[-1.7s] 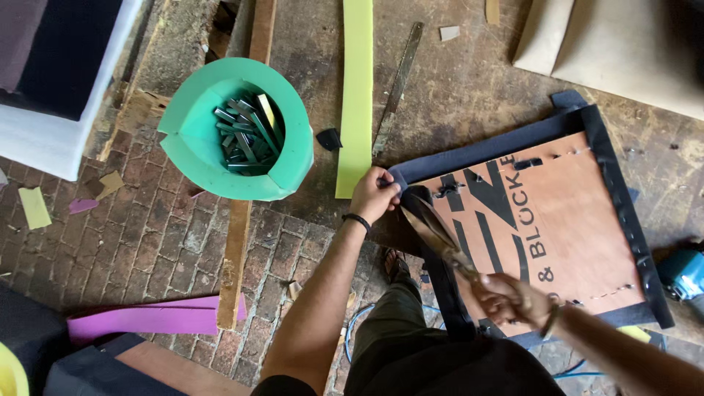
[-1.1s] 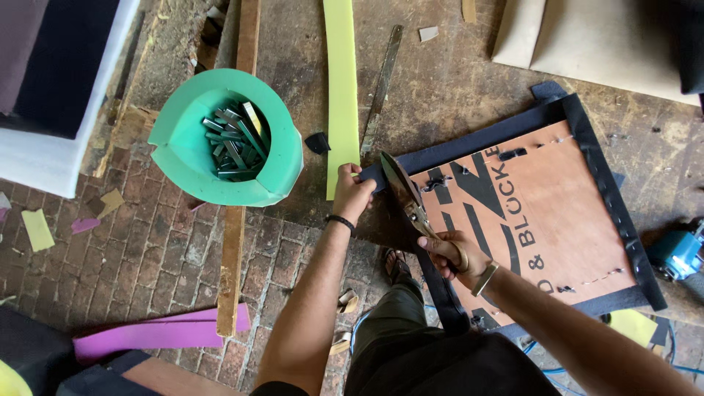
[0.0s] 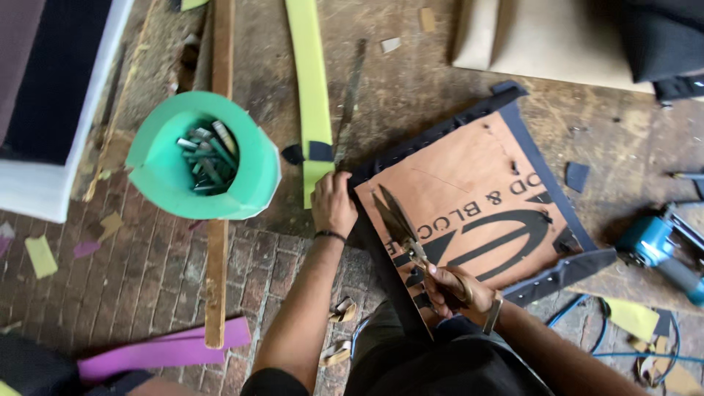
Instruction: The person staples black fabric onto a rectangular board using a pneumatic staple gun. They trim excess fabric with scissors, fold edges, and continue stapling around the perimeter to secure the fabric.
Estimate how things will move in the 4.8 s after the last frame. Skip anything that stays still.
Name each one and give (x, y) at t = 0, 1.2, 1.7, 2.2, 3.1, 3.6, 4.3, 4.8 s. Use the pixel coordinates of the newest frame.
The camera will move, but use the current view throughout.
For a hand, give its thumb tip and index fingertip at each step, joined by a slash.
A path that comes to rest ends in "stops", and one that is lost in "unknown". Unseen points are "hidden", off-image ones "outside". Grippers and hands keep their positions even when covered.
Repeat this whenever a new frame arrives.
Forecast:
large brass-handled scissors: (414, 249) (436, 211) (388, 169) (479, 240) (422, 181) (428, 193) (373, 215) (402, 229)
small black fabric scrap: hidden (346, 179) (336, 166) (307, 163) stops
small black fabric scrap: hidden hidden hidden hidden (359, 191) (349, 182) (344, 180) hidden
left hand: (346, 194)/(348, 178) (340, 175)/(339, 174) (328, 162)/(331, 160) (384, 198)/(354, 165) (358, 184)/(355, 181) (350, 179)/(347, 179) (344, 188)/(327, 180) (359, 196)/(346, 178)
right hand: (433, 262)/(441, 295) (452, 239)/(467, 221) (407, 180)/(424, 167) (474, 273)/(493, 282) (453, 199)/(458, 178) (456, 215)/(470, 208) (391, 223)/(397, 248) (411, 244)/(425, 270)

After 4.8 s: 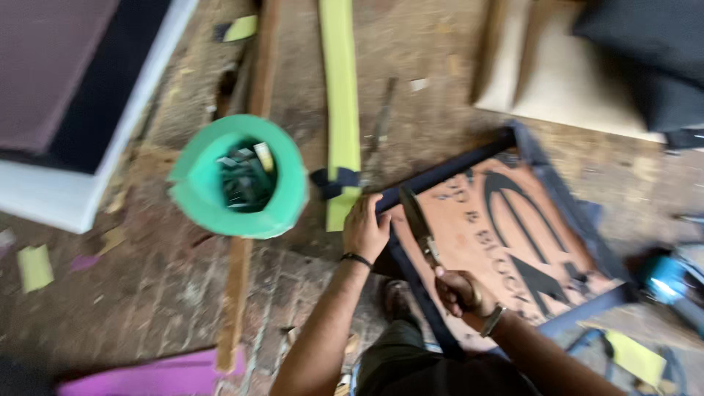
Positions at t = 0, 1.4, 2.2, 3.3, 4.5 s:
board covered in black fabric: (500, 236) (542, 256) (548, 258) (537, 256) (683, 204)
large brass-handled scissors: (429, 251) (470, 229) (489, 239) (434, 119) (411, 110)
left hand: (386, 216)/(375, 198) (431, 184)/(436, 185) (433, 179)/(436, 176) (440, 230)/(428, 234) (663, 154)/(663, 134)
right hand: (438, 266)/(451, 293) (478, 242)/(479, 269) (483, 268)/(497, 284) (451, 150)/(456, 135) outside/(699, 227)

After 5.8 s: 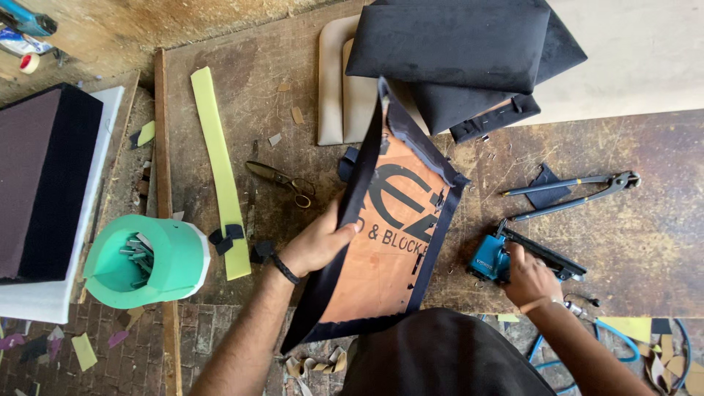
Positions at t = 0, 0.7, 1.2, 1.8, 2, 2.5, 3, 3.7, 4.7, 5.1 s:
board covered in black fabric: (380, 225) (399, 231) (398, 226) (394, 229) (389, 224) (387, 237) (408, 241) (394, 218) (366, 229) (362, 228)
blue pneumatic staple gun: (515, 260) (448, 249) (493, 250) (493, 268) (493, 266) (480, 270) stops
left hand: (361, 225)/(356, 187) (391, 246)/(376, 183) (383, 203)/(366, 177) (365, 192)/(354, 177) (354, 194)/(348, 175) (374, 224)/(366, 184) (415, 132)/(445, 128) (450, 118)/(454, 136) (402, 118)/(403, 114) (391, 120)/(392, 115)
right hand: (499, 288)/(514, 250) (448, 277)/(448, 267) (487, 273)/(498, 243) (480, 295)/(482, 253) (479, 295)/(480, 251) (470, 242)/(473, 222) (447, 175)/(453, 150) (443, 128)/(446, 145) (415, 174)/(418, 187) (467, 280)/(484, 261)

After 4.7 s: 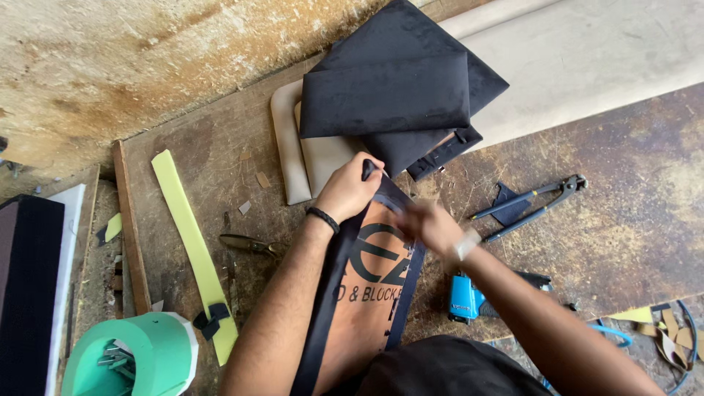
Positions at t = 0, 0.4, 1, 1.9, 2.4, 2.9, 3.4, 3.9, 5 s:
board covered in black fabric: (365, 284) (361, 283) (361, 283) (367, 285) (370, 286) (365, 282) (365, 286) (372, 284) (384, 276)
blue pneumatic staple gun: (484, 297) (485, 293) (442, 187) (450, 229) (462, 198) (448, 221) (452, 237) (467, 223) (451, 270)
left hand: (380, 168)/(379, 164) (370, 172)/(369, 166) (385, 181)/(389, 162) (404, 177)/(408, 164) (400, 192)/(404, 165) (383, 190)/(393, 161) (393, 220)/(391, 167) (403, 226)/(399, 162) (386, 284)/(377, 209)
right hand: (402, 218)/(407, 229) (474, 312)/(485, 289) (429, 212)/(432, 178) (445, 253)/(444, 237) (451, 223)/(454, 192) (445, 249)/(440, 232) (446, 265)/(447, 249) (452, 246)/(453, 218) (441, 298)/(442, 284)

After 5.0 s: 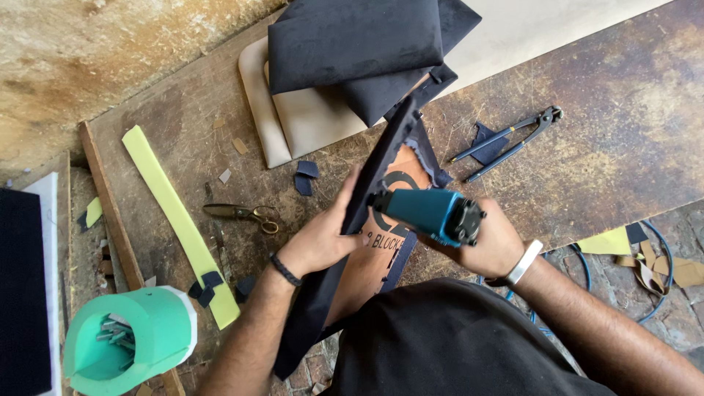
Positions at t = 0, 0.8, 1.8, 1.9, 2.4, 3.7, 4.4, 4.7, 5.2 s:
board covered in black fabric: (365, 231) (348, 225) (317, 208) (299, 222) (283, 230) (300, 211) (304, 212) (307, 211) (297, 214)
blue pneumatic staple gun: (429, 213) (437, 217) (371, 285) (371, 285) (371, 285) (371, 285) (343, 300) (274, 345) (314, 305)
left hand: (368, 239)/(351, 164) (341, 224)/(320, 152) (217, 287)/(264, 238) (218, 323)/(247, 264) (267, 311)/(265, 268) (264, 279)/(249, 247) (274, 281)/(246, 247) (282, 285)/(249, 249) (236, 288)/(254, 230)
right hand: (422, 243)/(423, 230) (432, 242)/(445, 224) (398, 256)/(383, 237) (336, 272)/(310, 268) (270, 313)/(236, 305) (325, 290)/(323, 282) (383, 308)/(388, 294) (333, 337)/(332, 326) (358, 308)/(365, 285)

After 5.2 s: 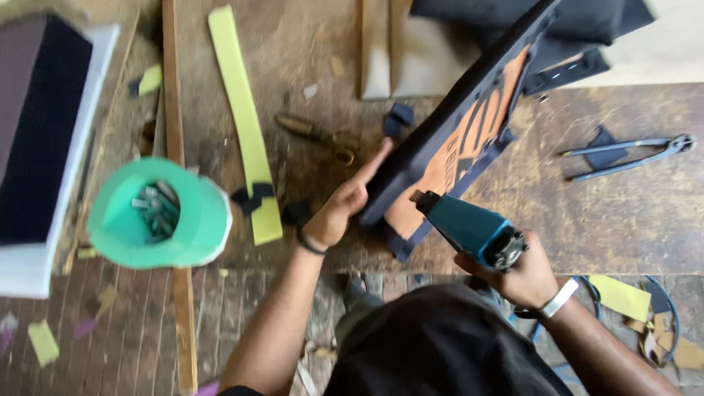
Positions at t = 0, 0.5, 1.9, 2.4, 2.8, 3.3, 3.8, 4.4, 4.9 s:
board covered in black fabric: (456, 137) (461, 148) (467, 141) (466, 143) (489, 154) (504, 172) (421, 195) (395, 206) (372, 218)
blue pneumatic staple gun: (471, 229) (466, 224) (460, 240) (461, 237) (524, 215) (564, 220) stops
left hand: (363, 193)/(384, 144) (423, 173)/(426, 117) (404, 143)/(431, 121) (401, 158)/(422, 138) (442, 240)/(445, 163) (457, 252)/(461, 179) (344, 199)/(334, 207) (356, 248)/(330, 248) (328, 251)/(317, 247)
right hand: (460, 262)/(468, 244) (457, 253)/(463, 249) (456, 272)/(460, 263) (459, 261)/(464, 238) (501, 238)/(513, 203) (507, 162)/(493, 141) (489, 184)/(513, 158) (428, 191)/(469, 175) (408, 220)/(405, 186)

